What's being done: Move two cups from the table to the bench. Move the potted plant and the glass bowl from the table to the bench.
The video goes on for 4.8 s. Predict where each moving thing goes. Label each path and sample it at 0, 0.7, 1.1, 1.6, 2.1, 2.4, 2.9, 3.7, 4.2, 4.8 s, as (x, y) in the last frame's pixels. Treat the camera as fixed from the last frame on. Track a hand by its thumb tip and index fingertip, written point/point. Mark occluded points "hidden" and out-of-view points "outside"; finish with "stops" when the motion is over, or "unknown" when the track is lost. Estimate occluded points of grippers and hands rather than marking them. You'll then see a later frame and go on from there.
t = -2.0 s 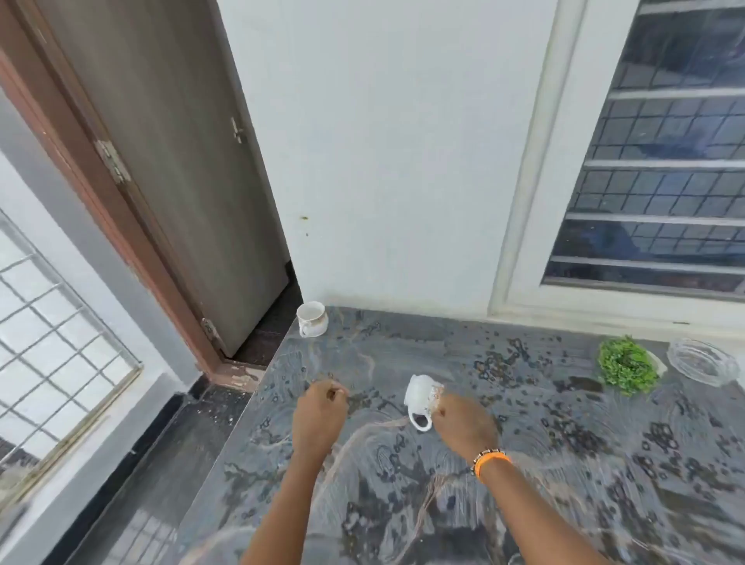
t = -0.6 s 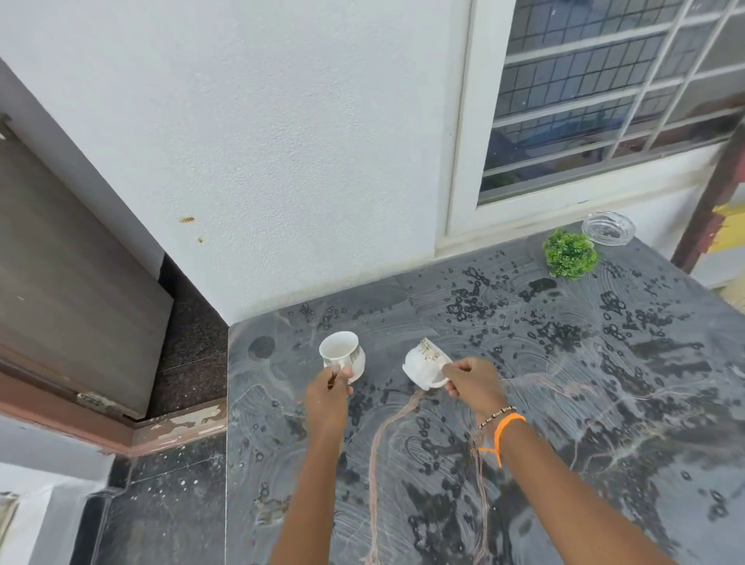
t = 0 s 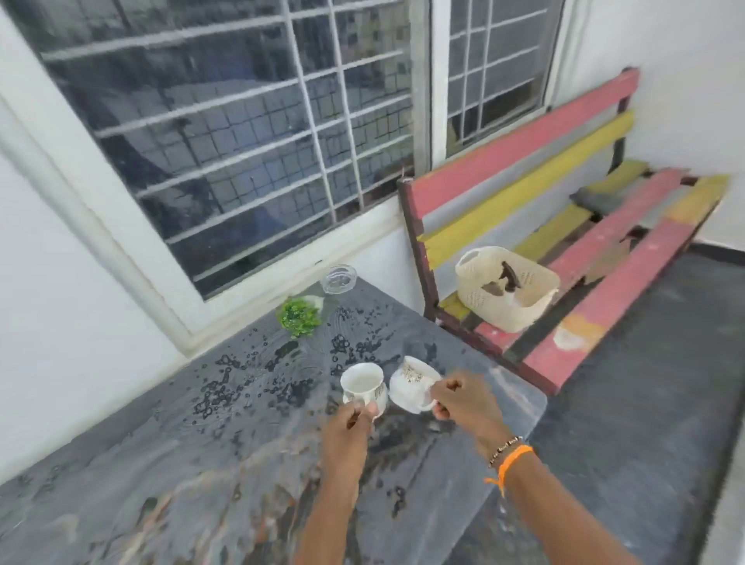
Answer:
white ceramic cup: (413, 386) (612, 332) (601, 321) (576, 333) stops
white ceramic cup: (363, 388) (568, 329) (562, 325) (552, 341) stops
small green plant in white pot: (300, 316) (300, 316) (300, 316) (300, 316) (300, 316) (300, 316) (300, 316) (300, 316) (295, 305) (293, 290)
left hand: (373, 402)/(378, 417) (585, 337)/(588, 344) (569, 330)/(568, 338) (564, 351)/(562, 357) (571, 358)/(568, 361) (564, 346)/(565, 340) (476, 309)/(475, 302) (330, 307)/(332, 314) (314, 304)/(302, 327) (306, 279)/(292, 317)
right hand: (435, 395)/(439, 405) (623, 344)/(637, 345) (608, 334)/(622, 330) (587, 345)/(595, 344) (585, 351)/(589, 351) (579, 332)/(581, 331) (486, 296)/(489, 296) (351, 299)/(342, 287) (361, 286)/(359, 282) (361, 289)/(367, 283)

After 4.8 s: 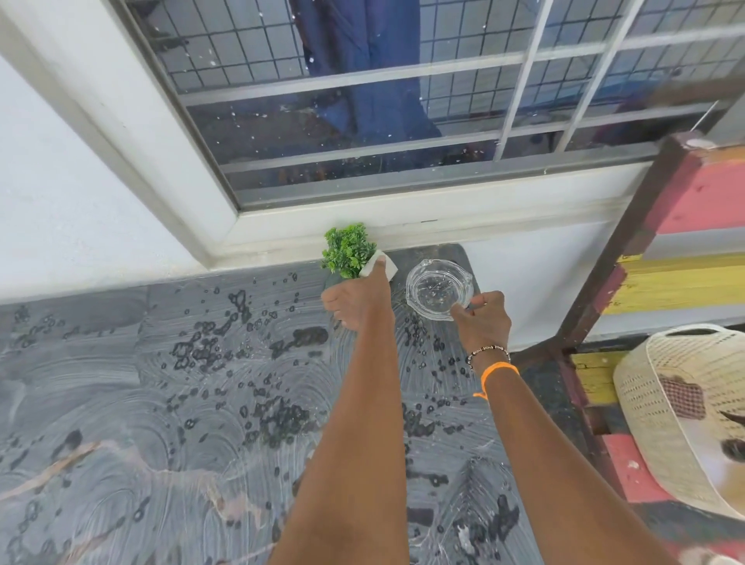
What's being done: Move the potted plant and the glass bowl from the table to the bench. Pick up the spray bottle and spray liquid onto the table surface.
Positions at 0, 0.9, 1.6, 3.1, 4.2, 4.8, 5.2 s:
small green plant in white pot: (356, 255) (372, 256) (580, 417) outside outside stops
clear glass bowl: (439, 289) (438, 289) (632, 417) outside outside stops
left hand: (382, 250)/(338, 291) (398, 279)/(363, 275) (608, 460)/(577, 415) outside outside outside outside
right hand: (458, 306)/(473, 303) (452, 301)/(469, 303) (671, 436)/(694, 444) outside outside outside/(735, 433) outside/(736, 438)

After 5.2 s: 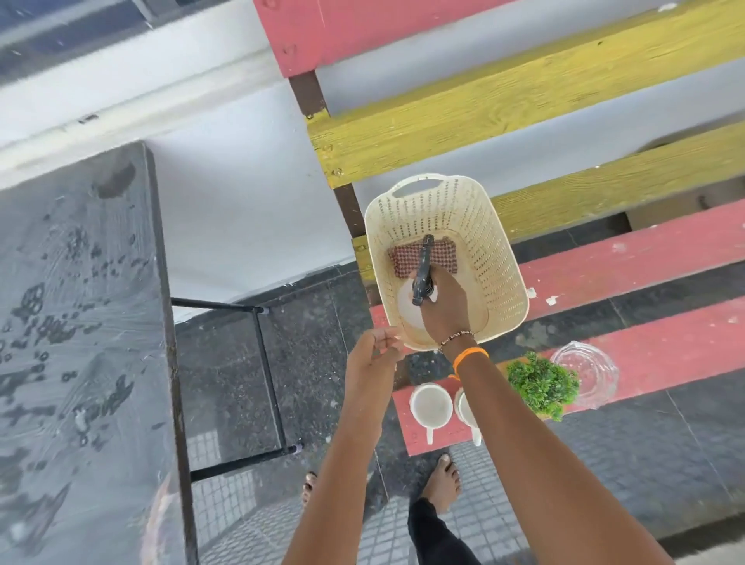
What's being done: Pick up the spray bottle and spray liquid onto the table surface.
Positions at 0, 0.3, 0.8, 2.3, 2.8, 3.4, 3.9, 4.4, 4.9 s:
white spray bottle with black nozzle: (418, 298) (393, 260) outside outside outside outside outside outside outside
left hand: (401, 345)/(407, 329) (341, 348)/(346, 331) outside outside outside outside outside outside outside
right hand: (423, 298)/(418, 279) (386, 261)/(381, 243) outside outside outside outside outside outside outside

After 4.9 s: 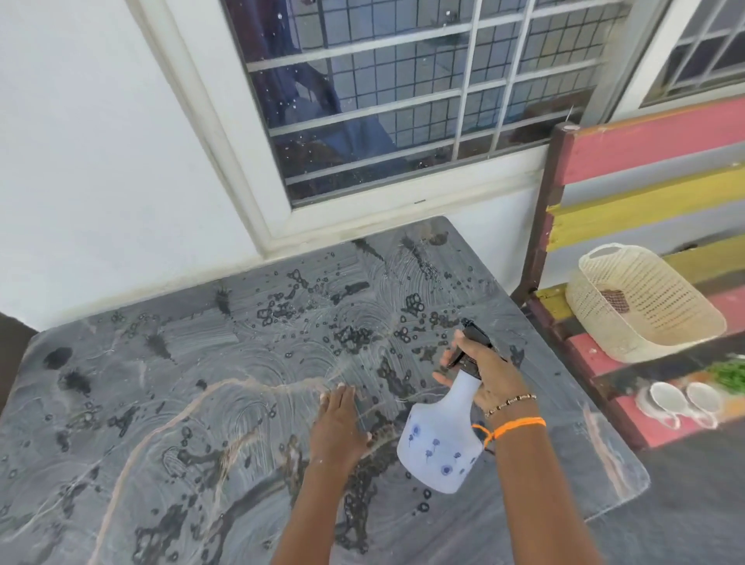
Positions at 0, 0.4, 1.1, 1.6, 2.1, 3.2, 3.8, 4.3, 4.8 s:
white spray bottle with black nozzle: (445, 426) (457, 562) outside outside outside outside outside outside outside
left hand: (362, 426)/(347, 378) (376, 484)/(354, 422) outside/(187, 528) outside outside outside/(387, 561) (560, 540)/(567, 473) (639, 490)/(630, 470) (694, 323)/(697, 317)
right hand: (451, 335)/(448, 349) (453, 427)/(449, 468) (264, 512)/(271, 550) outside outside outside (611, 534)/(635, 564) (726, 456)/(713, 467) outside

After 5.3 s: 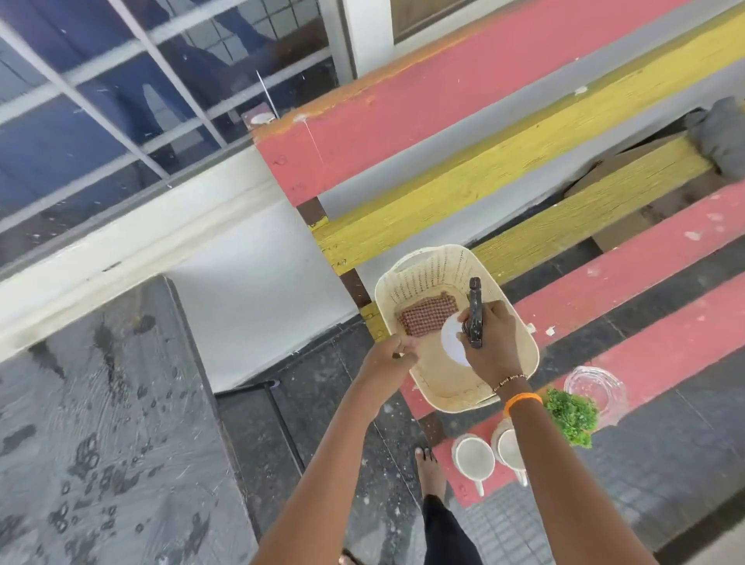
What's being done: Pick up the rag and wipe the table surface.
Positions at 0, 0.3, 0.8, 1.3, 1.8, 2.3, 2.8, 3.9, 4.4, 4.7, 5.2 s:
white spray bottle with black nozzle: (463, 335) (444, 353) (447, 352) (447, 352) (447, 352) (447, 352) (447, 352) hidden hidden hidden hidden
red checkered rag: (428, 315) (428, 315) (428, 315) (428, 315) (424, 317) (386, 273) (145, 511) outside outside outside outside
left hand: (416, 353)/(424, 343) (417, 346)/(417, 338) (410, 329)/(414, 323) (427, 333)/(433, 330) (413, 342)/(417, 337) (377, 317)/(388, 309) (146, 498)/(186, 456) outside outside outside outside
right hand: (468, 340)/(466, 325) (455, 373)/(440, 349) (428, 291)/(433, 317) (442, 301)/(430, 290) (450, 317)/(445, 309) (399, 271)/(395, 264) (144, 515)/(137, 511) outside outside outside outside

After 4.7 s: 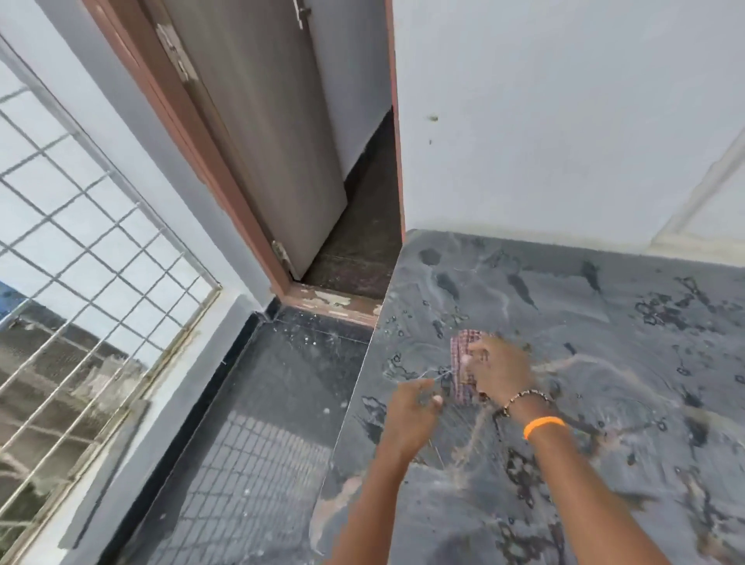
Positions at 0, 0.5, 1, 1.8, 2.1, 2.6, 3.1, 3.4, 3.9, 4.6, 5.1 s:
red checkered rag: (469, 366) (438, 343) (428, 294) (421, 262) (499, 287) (433, 236) (418, 243) (435, 230) (619, 257) (509, 283) (582, 312)
left hand: (436, 395)/(435, 382) (368, 376)/(368, 334) (387, 359)/(371, 319) (406, 344)/(381, 306) (416, 339)/(384, 304) (435, 337)/(398, 293) (440, 346)/(399, 297) (450, 346)/(412, 293) (497, 374)/(463, 310) (468, 364)/(466, 372) (467, 391)/(467, 385)
right hand: (471, 359)/(472, 348) (429, 363)/(443, 343) (427, 315)/(425, 288) (419, 284)/(411, 258) (487, 312)/(504, 286) (428, 254)/(422, 230) (411, 264)/(407, 237) (426, 249)/(422, 223) (604, 282)/(619, 257) (501, 313)/(493, 281) (561, 340)/(574, 305)

